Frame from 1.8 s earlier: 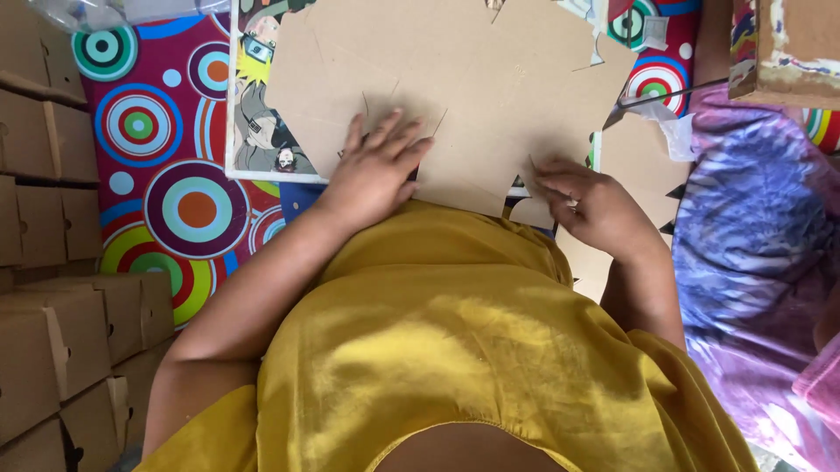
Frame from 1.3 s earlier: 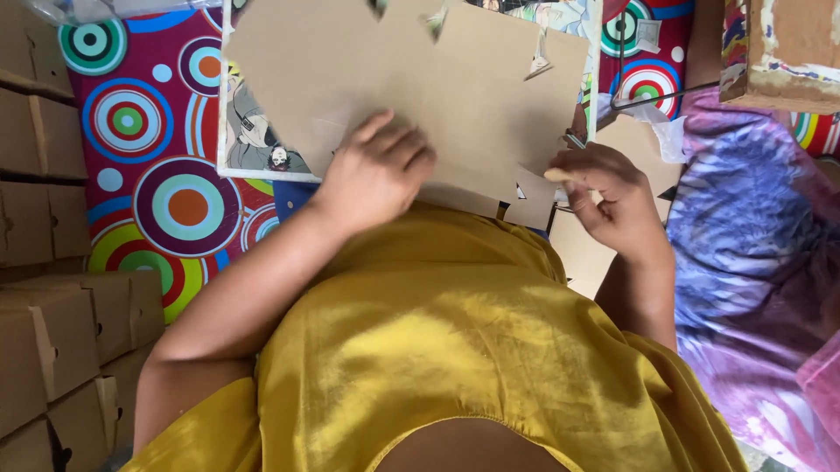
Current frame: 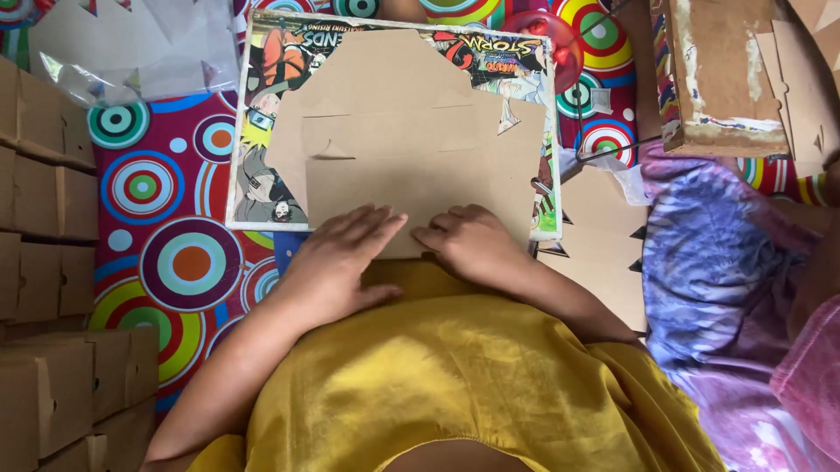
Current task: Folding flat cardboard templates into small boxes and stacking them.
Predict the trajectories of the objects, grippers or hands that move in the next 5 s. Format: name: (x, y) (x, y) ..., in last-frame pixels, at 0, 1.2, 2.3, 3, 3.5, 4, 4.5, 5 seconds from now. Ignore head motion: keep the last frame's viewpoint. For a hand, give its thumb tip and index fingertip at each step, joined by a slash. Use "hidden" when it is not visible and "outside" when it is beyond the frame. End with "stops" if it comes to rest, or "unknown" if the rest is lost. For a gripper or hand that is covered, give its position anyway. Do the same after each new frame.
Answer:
brown die-cut cardboard box template: (400, 160) (397, 147) (406, 140) (386, 142) (367, 164) (381, 170) (397, 161) (399, 155)
left hand: (397, 292)/(404, 218) (326, 220)/(313, 167) (397, 204)/(390, 167) (382, 219)/(385, 228) (331, 258)/(342, 261) (282, 255)/(285, 222) (336, 222)/(294, 174) (334, 219)/(272, 168)
right hand: (431, 247)/(419, 237) (436, 216)/(454, 226) (424, 235)/(426, 192) (507, 210)/(478, 183) (441, 211)/(444, 208) (385, 222)/(389, 212) (375, 171)/(380, 156) (401, 183)/(386, 164)

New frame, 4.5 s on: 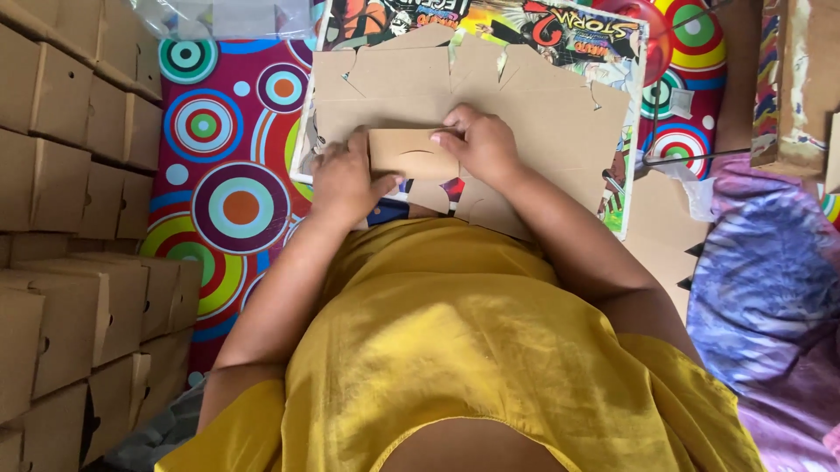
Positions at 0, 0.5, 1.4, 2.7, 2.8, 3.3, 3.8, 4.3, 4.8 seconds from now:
brown die-cut cardboard box template: (466, 131) (471, 125) (458, 142) (451, 133) (451, 136) (446, 137) (416, 120) (440, 110) (453, 118)
left hand: (394, 185)/(361, 129) (393, 181)/(340, 120) (368, 190)/(363, 187) (373, 175)/(375, 181) (376, 191)/(376, 192) (387, 215)/(383, 186) (433, 191)/(449, 177) (411, 159)/(408, 166) (416, 221)/(419, 203)
right hand: (440, 139)/(448, 124) (469, 155)/(457, 133) (481, 194)/(483, 189) (522, 188)/(524, 182) (516, 183)/(523, 186) (510, 174)/(529, 164) (440, 233)/(444, 215) (551, 188)/(536, 165) (488, 204)/(484, 208)

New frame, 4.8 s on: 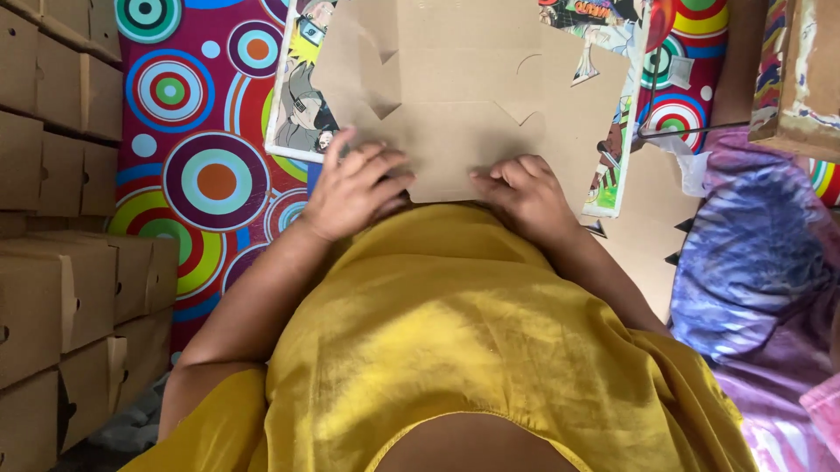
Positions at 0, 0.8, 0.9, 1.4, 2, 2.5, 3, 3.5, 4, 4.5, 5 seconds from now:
brown die-cut cardboard box template: (446, 85) (444, 78) (444, 77) (426, 66) (442, 96) (439, 93) (431, 97) (423, 91) (422, 88) (425, 88) (425, 100)
left hand: (406, 198)/(410, 179) (408, 171)/(404, 160) (408, 174)/(406, 172) (389, 160)/(387, 142) (374, 175)/(376, 178) (342, 159)/(348, 162) (366, 198)/(362, 197) (345, 166)/(334, 156) (353, 156)/(332, 154) (330, 137)/(319, 144) (338, 178)/(330, 161)
right hand: (482, 181)/(478, 185) (461, 183)/(469, 170) (459, 182)/(460, 169) (448, 168)/(460, 181) (509, 157)/(490, 137) (451, 186)/(424, 158) (425, 188)/(409, 163) (392, 175)/(392, 148) (428, 156)/(412, 147) (463, 215)/(419, 144) (438, 174)/(430, 166)

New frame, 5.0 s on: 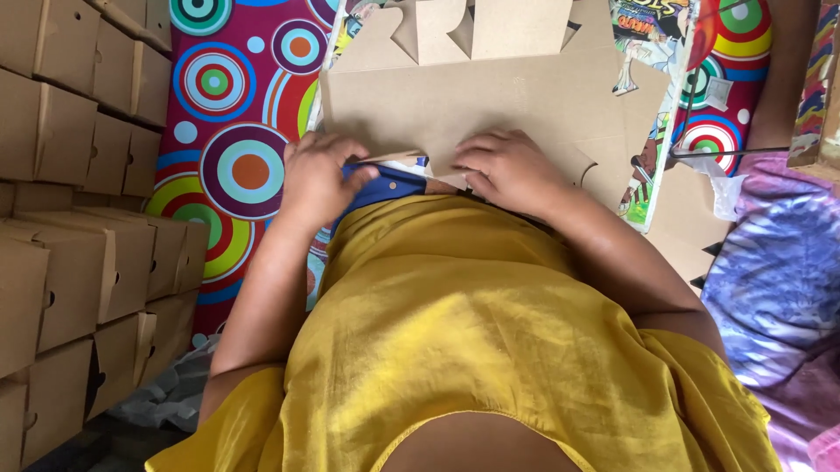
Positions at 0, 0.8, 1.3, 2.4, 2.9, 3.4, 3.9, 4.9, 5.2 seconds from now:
brown die-cut cardboard box template: (462, 102) (453, 95) (456, 98) (456, 97) (447, 97) (445, 101) (434, 86) (552, 77) (518, 77)
left hand: (370, 172)/(364, 155) (427, 149)/(439, 126) (439, 144)/(441, 135) (475, 149)/(450, 68) (450, 140)/(448, 129) (458, 207)/(463, 172) (473, 181)/(479, 174) (453, 147)/(463, 133) (443, 175)/(433, 179)
right hand: (468, 176)/(460, 168) (502, 165)/(494, 113) (530, 174)/(516, 162) (599, 193)/(585, 155) (565, 181)/(561, 177) (548, 173)/(568, 178) (535, 182)/(524, 160) (518, 185)/(517, 194) (455, 179)/(454, 170)

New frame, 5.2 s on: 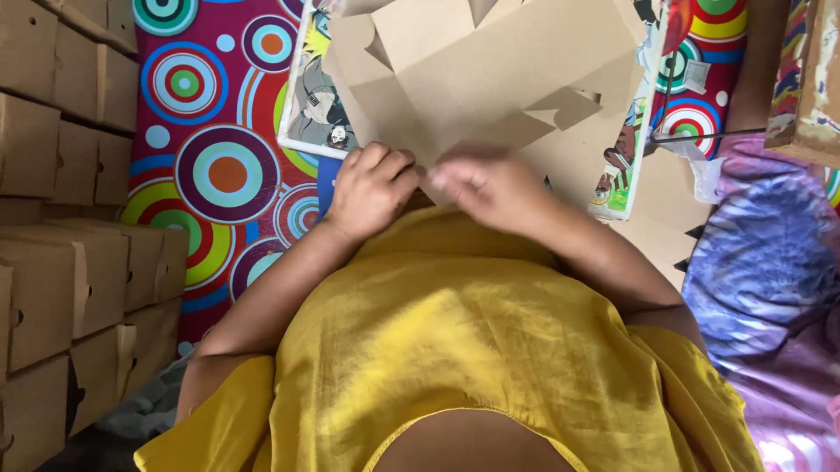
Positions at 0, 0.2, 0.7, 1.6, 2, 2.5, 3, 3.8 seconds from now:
brown die-cut cardboard box template: (492, 72) (480, 81) (471, 70) (515, 88) (514, 84) (510, 88) (499, 87) (483, 130)
left hand: (422, 174)/(413, 178) (387, 180)/(382, 175) (391, 137)/(351, 85) (443, 183)/(445, 177) (456, 151)/(439, 130) (471, 71)/(441, 56) (450, 51)/(461, 27) (412, 72)/(406, 64)
right hand: (433, 179)/(431, 169) (451, 164)/(443, 152) (438, 167)/(436, 143) (537, 202)/(538, 210) (554, 177)/(566, 156) (570, 49)/(601, 7) (563, 13)/outside (565, 131)/(544, 117)

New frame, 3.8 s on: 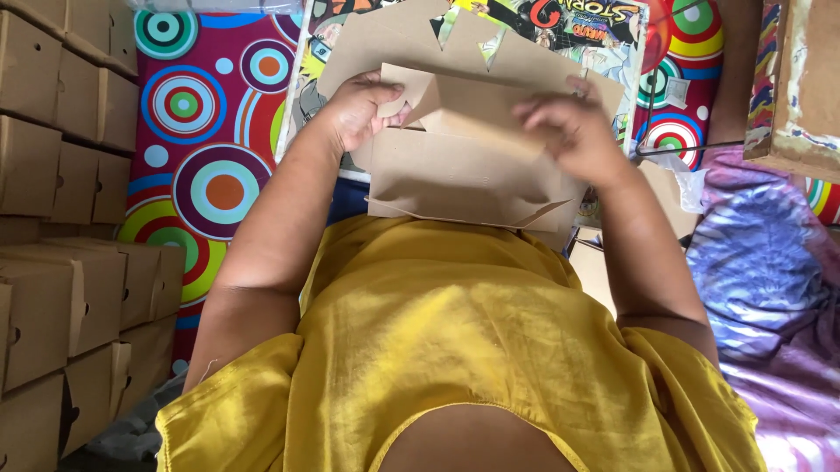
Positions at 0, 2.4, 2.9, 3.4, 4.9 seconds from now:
brown die-cut cardboard box template: (472, 144) hidden (345, 104) (293, 132) (392, 114)

